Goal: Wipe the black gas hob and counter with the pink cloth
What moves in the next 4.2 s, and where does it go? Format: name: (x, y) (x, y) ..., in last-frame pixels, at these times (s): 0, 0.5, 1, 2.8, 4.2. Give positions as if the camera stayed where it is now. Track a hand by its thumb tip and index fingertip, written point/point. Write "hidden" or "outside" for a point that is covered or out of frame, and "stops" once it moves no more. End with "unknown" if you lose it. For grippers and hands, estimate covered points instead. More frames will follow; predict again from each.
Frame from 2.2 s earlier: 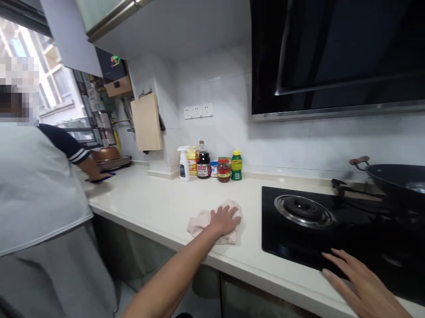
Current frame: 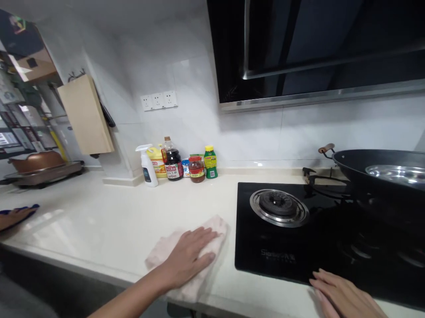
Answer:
pink cloth: (189, 254) (174, 205) (218, 204) (233, 208) (206, 261)
left hand: (213, 253)/(217, 234) (193, 193)/(189, 188) (238, 199)/(236, 193) (254, 202)/(253, 196) (235, 258)/(231, 236)

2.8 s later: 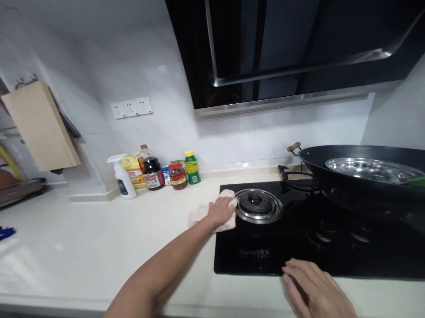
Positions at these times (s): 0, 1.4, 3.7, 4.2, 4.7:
pink cloth: (215, 214) (186, 275) (159, 278) (94, 286) (115, 313)
left hand: (234, 206)/(233, 199) (214, 266)/(212, 243) (184, 265)/(187, 245) (129, 256)/(130, 246) outside/(127, 290)
right hand: (287, 280)/(283, 271) (289, 287)/(285, 276) (306, 296)/(296, 282) (298, 294)/(292, 278) (300, 296)/(292, 277)

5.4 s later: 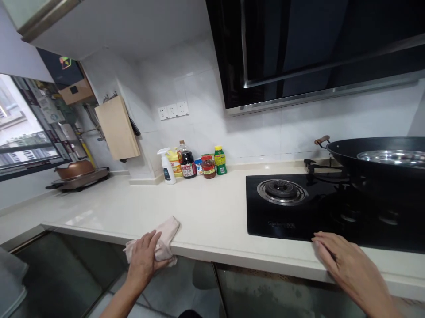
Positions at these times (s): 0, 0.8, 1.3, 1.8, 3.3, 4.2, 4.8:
pink cloth: (154, 246) (259, 253) (234, 246) (278, 254) outside (364, 240) (367, 227)
left hand: (165, 256)/(162, 235) (276, 265)/(277, 250) (214, 217)/(215, 214) (220, 223)/(217, 218) stops
right hand: (317, 249)/(312, 241) (274, 280)/(272, 248) (224, 254)/(220, 240) (286, 275)/(275, 249) (407, 228)/(411, 224) (353, 212)/(360, 204) (332, 187)/(334, 187)

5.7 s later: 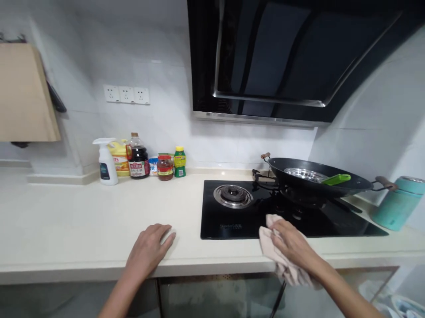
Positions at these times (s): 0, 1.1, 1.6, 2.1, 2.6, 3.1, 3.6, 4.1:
pink cloth: (284, 252) (260, 204) (239, 186) (207, 189) (206, 217) (254, 214) (232, 220) (242, 236)
right hand: (270, 235)/(268, 234) (253, 200)/(257, 197) (235, 186)/(238, 183) (202, 193)/(201, 187) (196, 227)/(193, 212) (242, 216)/(243, 206) (213, 222)/(220, 212) (230, 238)/(229, 231)

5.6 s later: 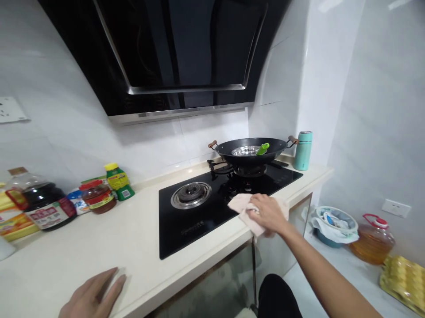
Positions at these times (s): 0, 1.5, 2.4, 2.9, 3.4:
pink cloth: (259, 214) (286, 205) (158, 294) (168, 295) (217, 254)
left hand: (121, 277)/(117, 275) (120, 282)/(118, 276) (147, 307)/(139, 278) (198, 303)/(182, 266) (238, 258)/(231, 240)
right hand: (250, 211)/(250, 207) (295, 201)/(282, 198) (143, 315)/(133, 303) (214, 229)/(210, 221) (221, 228)/(214, 223)

